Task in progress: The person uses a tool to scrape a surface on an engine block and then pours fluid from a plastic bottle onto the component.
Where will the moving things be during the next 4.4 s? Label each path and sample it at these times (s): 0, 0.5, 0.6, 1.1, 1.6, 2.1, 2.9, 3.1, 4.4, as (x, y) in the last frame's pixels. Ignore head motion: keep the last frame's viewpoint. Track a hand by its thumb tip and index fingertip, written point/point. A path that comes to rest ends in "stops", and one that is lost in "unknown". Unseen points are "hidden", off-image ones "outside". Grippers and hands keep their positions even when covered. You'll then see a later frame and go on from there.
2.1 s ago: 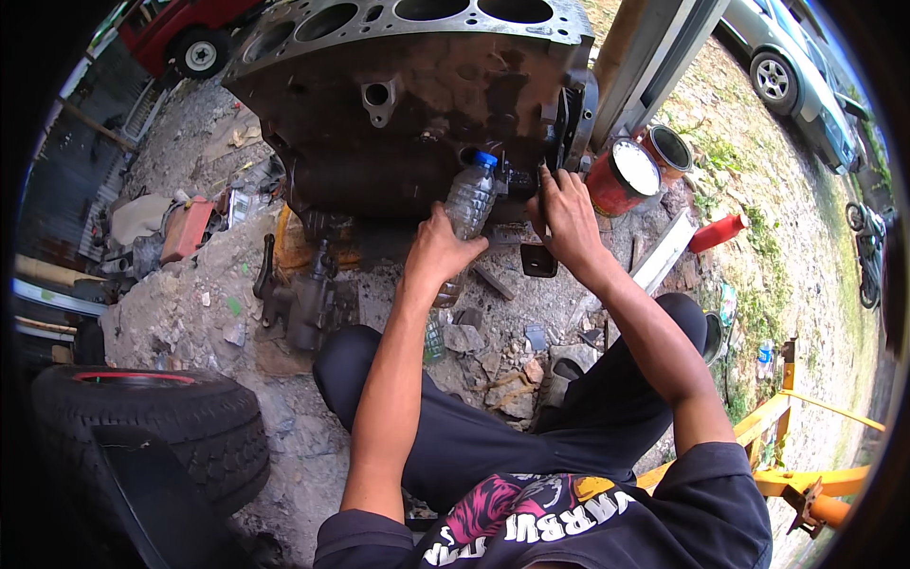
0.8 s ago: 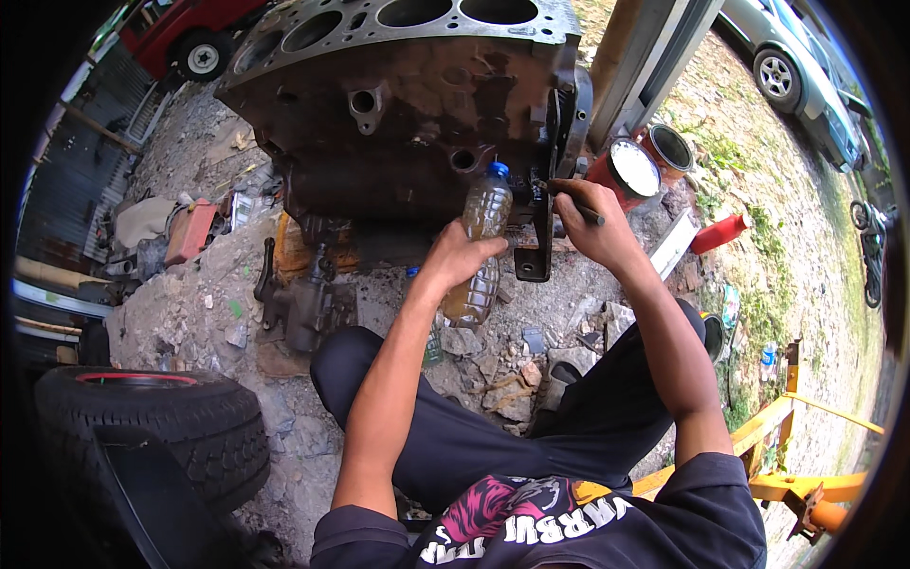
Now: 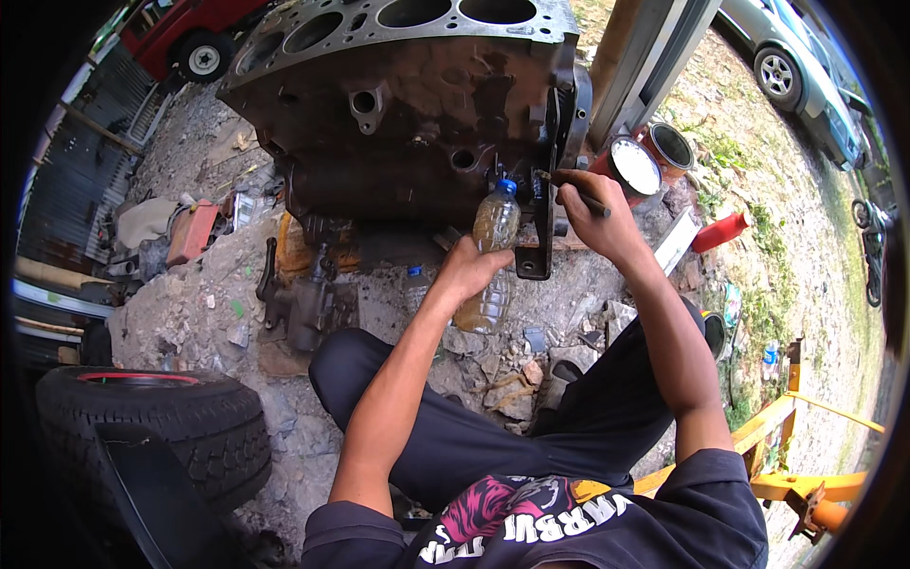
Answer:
clear plastic bottle of amber fluid with blue cap: (489, 255) (505, 266) (490, 250) (486, 255) (474, 267) (482, 283) (488, 267) (480, 245) (453, 222)
thin dark-handled scraping brush: (574, 192) (574, 191) (573, 189) (577, 186) (576, 184) (573, 183) (545, 204) (537, 224) (513, 219)
left hand: (508, 253)/(503, 249) (515, 253)/(517, 256) (505, 241)/(510, 247) (503, 251)/(509, 258) (489, 260)/(494, 267) (497, 277)/(498, 280) (507, 270)/(500, 260) (498, 259)/(481, 230) (473, 238)/(440, 209)
right hand: (564, 186)/(560, 177) (563, 184)/(560, 176) (563, 184)/(560, 177) (568, 180)/(561, 170) (566, 178)/(561, 168) (562, 177)/(556, 166) (537, 206)/(546, 176) (532, 232)/(543, 199) (506, 221)/(515, 192)

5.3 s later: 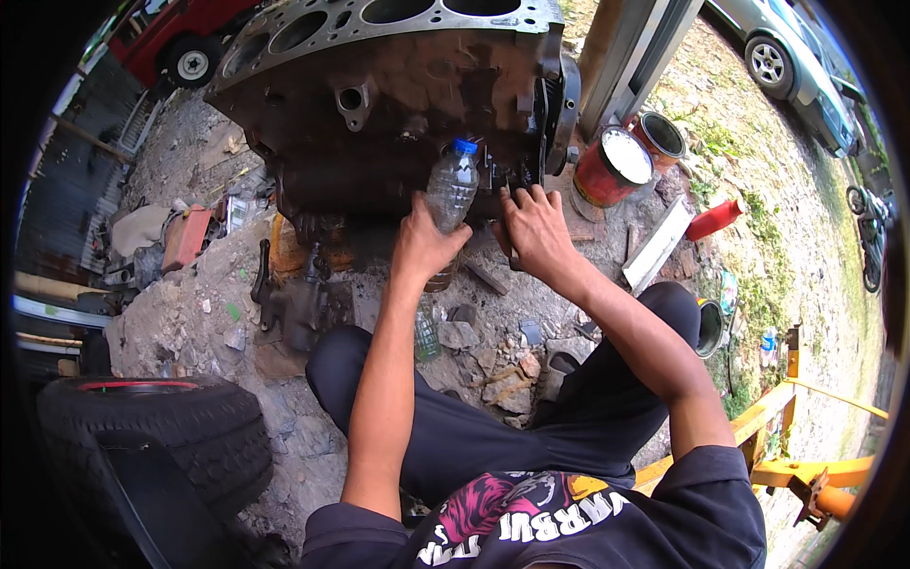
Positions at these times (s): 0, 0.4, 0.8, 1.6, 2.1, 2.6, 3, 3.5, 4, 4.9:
clear plastic bottle of amber fluid with blue cap: (446, 209) (451, 219) (436, 237) (463, 264) (444, 230) (423, 219) (433, 221) (434, 220) (442, 218) (444, 219)
thin dark-handled scraping brush: (508, 225) (511, 205) (542, 202) (534, 180) (563, 163) (520, 176) (507, 161) (529, 168) (520, 177) (508, 189)
left hand: (466, 229)/(432, 202) (465, 236)/(434, 208) (465, 246)/(429, 223) (479, 274)/(447, 246) (463, 242)/(418, 212) (448, 231)/(400, 207) (456, 235)/(411, 209) stops
right hand: (501, 220)/(511, 190) (505, 209)/(513, 177) (521, 214)/(522, 200) (514, 190)/(533, 191) (543, 163)/(548, 176) (526, 176)/(515, 157) (523, 177)/(502, 151) (545, 202)/(531, 165) (537, 213)/(527, 171) (536, 232)/(515, 190)

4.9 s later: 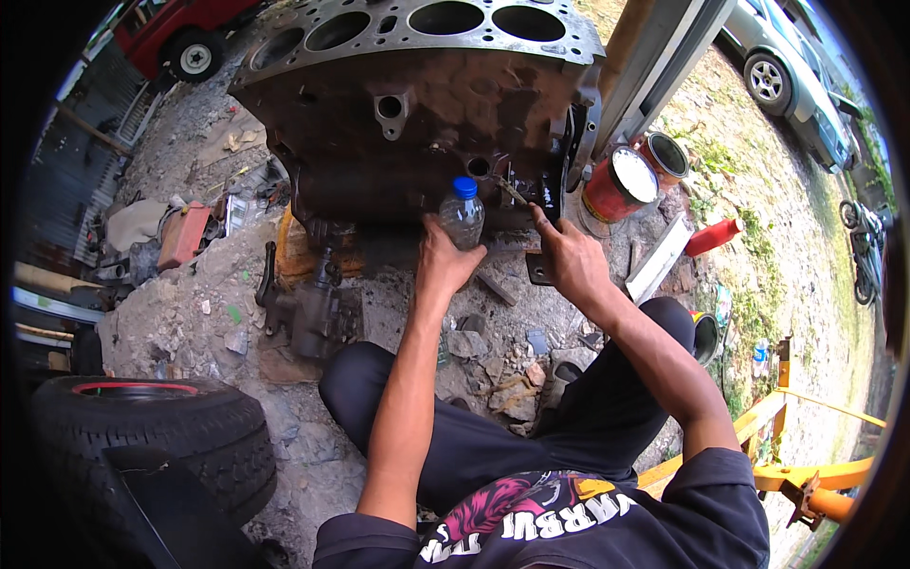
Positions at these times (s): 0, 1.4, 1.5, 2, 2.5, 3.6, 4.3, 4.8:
clear plastic bottle of amber fluid with blue cap: (461, 230) (506, 274) (479, 259) (491, 272) (478, 258) (471, 241) (476, 239) (467, 242)
thin dark-handled scraping brush: (528, 205) (555, 189) (553, 187) (552, 188) (535, 201) (548, 213) (539, 218) (541, 191)
left hand: (479, 245)/(429, 212) (515, 236)/(516, 241) (493, 227)/(500, 237) (508, 248)/(510, 252) (497, 235)/(488, 230) (496, 240)/(456, 221) (499, 242)/(465, 224) (492, 243)/(456, 227)
right hand: (552, 247)/(534, 205) (569, 214)/(560, 186) (568, 213)/(559, 184) (566, 215)/(556, 185) (556, 234)/(544, 193) (559, 240)/(552, 210) (558, 252)/(546, 214) (557, 229)/(549, 190)

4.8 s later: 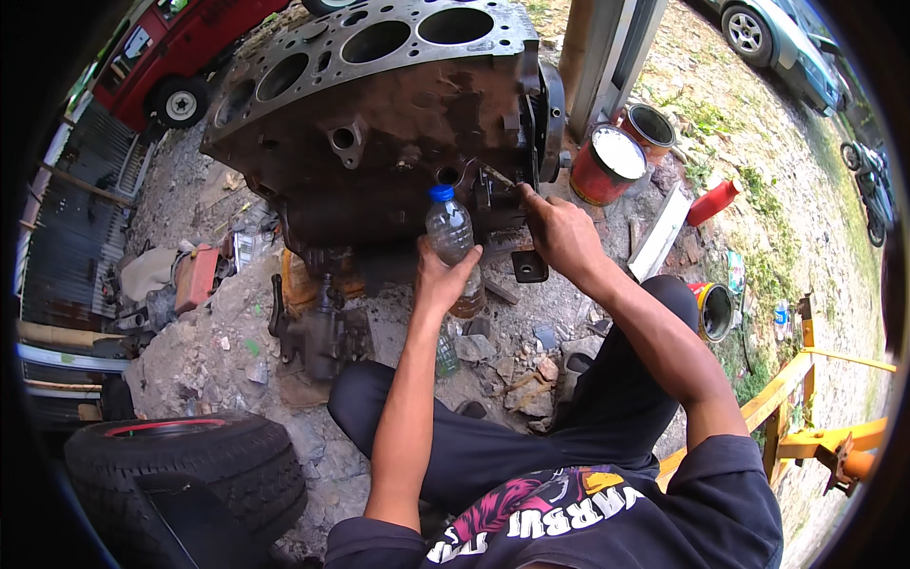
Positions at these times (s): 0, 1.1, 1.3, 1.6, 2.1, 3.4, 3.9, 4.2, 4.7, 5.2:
clear plastic bottle of amber fluid with blue cap: (454, 249) (460, 247) (459, 245) (461, 244) (461, 246) (466, 239) (462, 253) (474, 257) (526, 207) (547, 211)
thin dark-handled scraping brush: (518, 188) (529, 191) (528, 196) (533, 190) (531, 190) (516, 204) (512, 203) (536, 223) (540, 227) (568, 214)
left hand: (478, 247)/(443, 236) (484, 246)/(446, 233) (483, 244)/(444, 231) (484, 244)/(444, 229) (485, 246)/(444, 230) (490, 240)/(456, 227) (488, 247)/(461, 237) (500, 238)/(483, 240) (530, 150)/(539, 177) (530, 149)/(547, 170)
right hand: (540, 223)/(525, 185) (532, 205)/(530, 195) (535, 212)/(531, 200) (537, 206)/(532, 192) (537, 208)/(532, 194) (533, 229)/(530, 210) (529, 233)/(527, 218) (556, 239)/(545, 232) (558, 245)/(545, 241) (569, 254)/(565, 249)

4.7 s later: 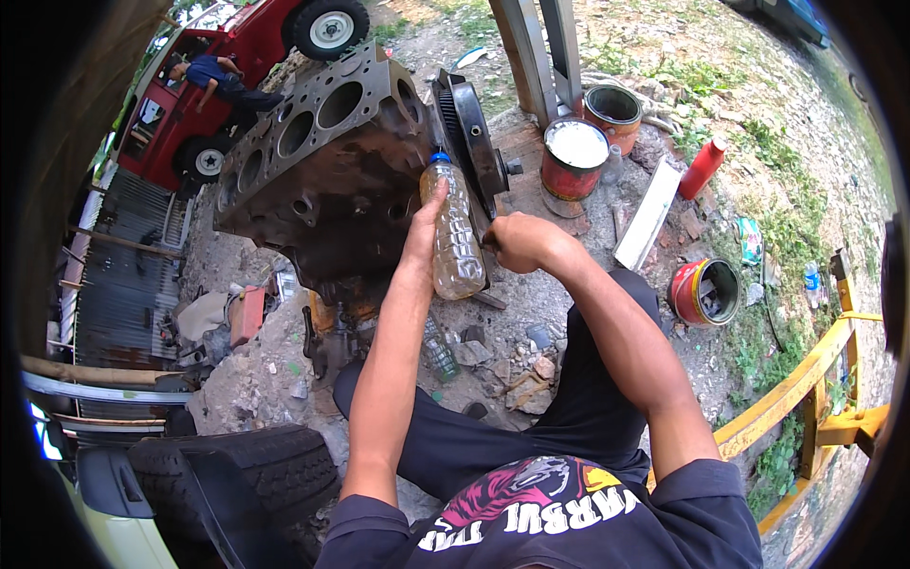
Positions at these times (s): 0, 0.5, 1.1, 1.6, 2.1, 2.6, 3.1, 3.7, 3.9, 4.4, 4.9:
clear plastic bottle of amber fluid with blue cap: (451, 228) (478, 225) (452, 256) (448, 263) (426, 255) (428, 256) stops
thin dark-handled scraping brush: (486, 239) (505, 222) (531, 200) (461, 175) (461, 171) (468, 169) (443, 154) (449, 128) (447, 134) (463, 118) (447, 95)
left hand: (439, 179)/(463, 197) (445, 175)/(473, 188) (455, 220)/(466, 232) (463, 253)/(448, 236) (442, 242)/(420, 239) (445, 244)/(421, 240) (449, 245)/(423, 236) (455, 243)/(429, 235) stops
right hand: (504, 252)/(497, 250) (516, 259)/(516, 254) (540, 210)/(535, 203) (474, 213)/(474, 177) (473, 207)/(475, 169) (478, 188)/(471, 166) (445, 189)/(451, 178) (453, 139)/(460, 139) (448, 153)/(460, 151) (453, 127)/(454, 111) (443, 113)/(450, 103)

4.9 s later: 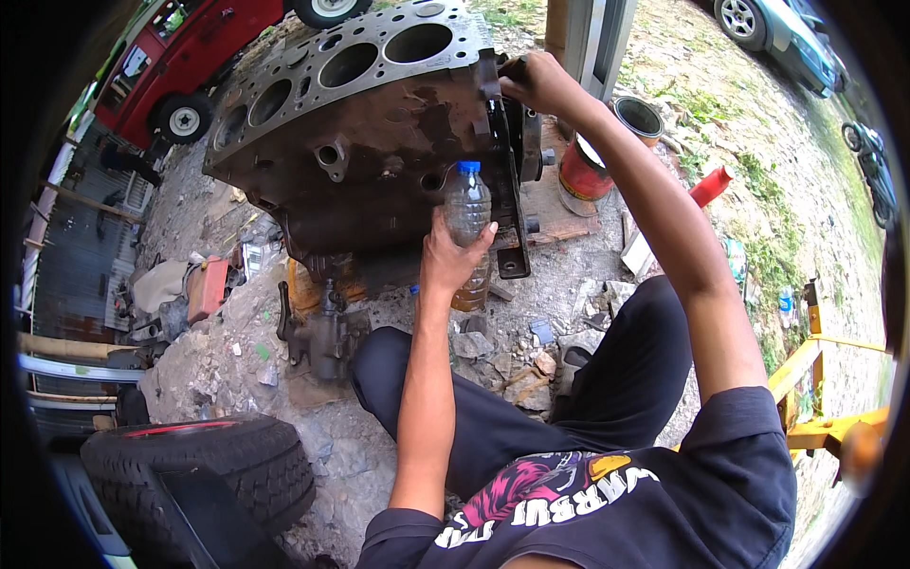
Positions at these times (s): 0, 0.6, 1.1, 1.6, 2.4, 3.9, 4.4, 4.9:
clear plastic bottle of amber fluid with blue cap: (468, 233) (467, 230) (467, 233) (465, 235) (475, 245) (468, 221) (420, 258) (315, 230)
thin dark-handled scraping brush: (509, 71) (505, 120) (510, 112) (504, 127) (599, 153) (571, 102) (589, 131) (625, 154)
left hand: (495, 227)/(462, 208) (493, 222)/(456, 207) (492, 226)/(457, 210) (491, 228)/(456, 211) (500, 237)/(465, 217) (494, 212)/(471, 197) (436, 235)/(420, 231) (277, 194)/(311, 203)
right hand: (501, 88)/(507, 80) (515, 146)/(512, 133) (512, 125)/(505, 101) (508, 148)/(506, 129) (595, 138)/(594, 143) (559, 90)/(545, 89) (585, 92)/(554, 95) (609, 105)/(567, 120)

